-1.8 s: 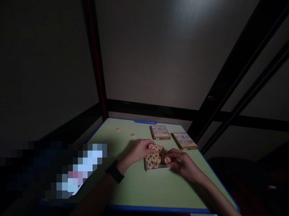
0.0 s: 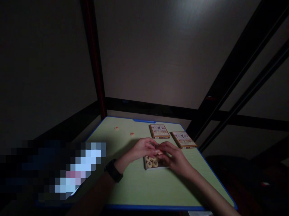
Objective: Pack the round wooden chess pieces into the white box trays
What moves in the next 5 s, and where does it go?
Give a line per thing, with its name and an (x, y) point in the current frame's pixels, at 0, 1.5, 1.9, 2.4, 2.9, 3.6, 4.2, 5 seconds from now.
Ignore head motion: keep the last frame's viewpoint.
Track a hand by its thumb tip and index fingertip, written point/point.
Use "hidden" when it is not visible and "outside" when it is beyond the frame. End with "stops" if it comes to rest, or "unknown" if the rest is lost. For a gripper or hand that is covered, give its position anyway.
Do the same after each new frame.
round wooden chess piece: (116, 128) hidden (130, 123) (160, 143) (162, 147) (165, 154) (164, 158) hidden
left hand: (160, 153)/(157, 146) (115, 128)/(119, 129) (129, 128)/(130, 129) (157, 147)/(160, 142) (156, 151)/(162, 148) (154, 167)/(160, 168) (155, 167)/(157, 167) (152, 158)/(156, 157)
right hand: (159, 155)/(155, 151) (169, 157)/(167, 154) (168, 149)/(167, 150) (157, 143)/(157, 139) (161, 148)/(158, 146) (165, 157)/(163, 154) (163, 161)/(162, 160) (158, 168)/(159, 163)

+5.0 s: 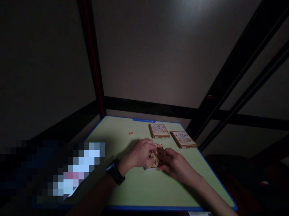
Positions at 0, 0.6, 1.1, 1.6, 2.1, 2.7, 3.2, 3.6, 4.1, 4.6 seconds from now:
printed chess box lid: (183, 139) (183, 139) (183, 139) (183, 139) (183, 139) (183, 139) (182, 138) (181, 136) (156, 150) (156, 155)
round wooden chess piece: (131, 133) (131, 133) (136, 132) (156, 160) (160, 160) hidden hidden hidden hidden hidden
left hand: (151, 158)/(155, 157) (132, 135)/(130, 132) (137, 134)/(138, 134) (160, 166)/(162, 158) (161, 161)/(162, 152) (149, 136)/(149, 137) (147, 143)/(148, 147) (147, 141)/(147, 146) (144, 134)/(144, 143) (147, 143)/(149, 145)
right hand: (157, 168)/(158, 163) (160, 168)/(159, 163) (162, 161)/(160, 157) (161, 162)/(152, 158) (159, 165)/(156, 160) (157, 171)/(157, 159) (174, 143)/(178, 133) (179, 139)/(179, 133) (147, 151)/(150, 145) (140, 168)/(150, 151)

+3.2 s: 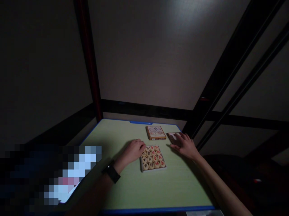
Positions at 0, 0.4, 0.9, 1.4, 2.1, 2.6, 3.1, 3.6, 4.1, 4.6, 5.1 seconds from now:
printed chess box lid: (178, 139) (177, 137) (153, 152) (152, 157) (153, 160) (151, 156) (157, 132) (156, 128) (155, 132) (149, 147) (149, 148)
closed Chinese chess box: (156, 132) (156, 132) (156, 132) (156, 132) (156, 132) (156, 132) (156, 132) (156, 132) (156, 139) (150, 160) (151, 161)
left hand: (145, 145)/(145, 149) (144, 143)/(145, 148) (141, 136)/(142, 145) (144, 145)/(146, 147) (145, 158)/(140, 153) (143, 163)/(138, 151) (150, 138)/(145, 132) (151, 133)/(149, 130) (148, 136)/(149, 131) (142, 154)/(139, 138) (141, 166)/(144, 136)
right hand: (171, 144)/(174, 135) (175, 140)/(175, 134) (144, 153)/(147, 147) (137, 170)/(148, 153) (161, 150)/(160, 148) (158, 156)/(158, 147) (163, 132)/(163, 131) (163, 128)/(162, 129) (161, 131)/(161, 130) (158, 150)/(155, 137) (162, 163)/(151, 138)

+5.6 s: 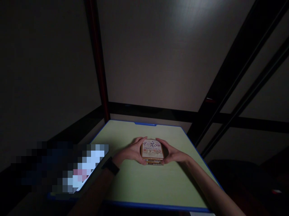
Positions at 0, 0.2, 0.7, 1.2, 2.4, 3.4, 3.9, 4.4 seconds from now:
printed chess box lid: (152, 149) (153, 150) (153, 150) (153, 149) (152, 149) (151, 148) (152, 149) (158, 146)
left hand: (144, 167)/(147, 137) (144, 166)/(146, 136) (143, 169)/(145, 135) (143, 167)/(144, 135) (143, 165)/(143, 136) (149, 163)/(147, 148) (141, 152)/(144, 149) (152, 152)/(152, 147)
right hand: (164, 165)/(155, 139) (164, 166)/(156, 138) (167, 167)/(157, 137) (165, 166)/(157, 137) (164, 165)/(158, 136) (158, 142)/(161, 151) (159, 140)/(160, 154) (158, 144)/(159, 151)

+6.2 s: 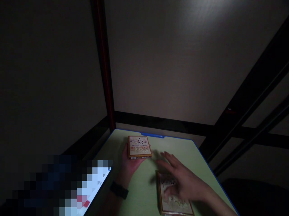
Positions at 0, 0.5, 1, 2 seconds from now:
printed chess box lid: (139, 146) (142, 149) (171, 140) (187, 149)
left hand: (128, 142)/(140, 139) (135, 143)/(142, 142) (133, 143)/(144, 140) (129, 141)/(139, 138)
right hand: (165, 196)/(155, 162) (144, 171)/(138, 140) (174, 155)/(166, 133) (148, 136)/(146, 128)

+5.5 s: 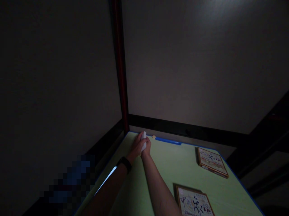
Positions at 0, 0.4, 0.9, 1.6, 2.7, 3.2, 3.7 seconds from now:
white box tray: (144, 142) (142, 142) (137, 141) (129, 140) (138, 144) (188, 165) (182, 163)
closed Chinese chess box: (195, 203) (195, 203) (195, 203) (195, 203) (195, 203) (195, 203) (199, 214)
bunch of wooden chess pieces: hidden hidden (139, 153) (143, 146) hidden (138, 150) (138, 150)
right hand: (142, 138)/(141, 138) (141, 141)/(139, 139) (141, 141)/(140, 140) (134, 148)/(132, 143) (156, 142)/(150, 143) (195, 161)/(193, 156) (186, 152)/(183, 149)

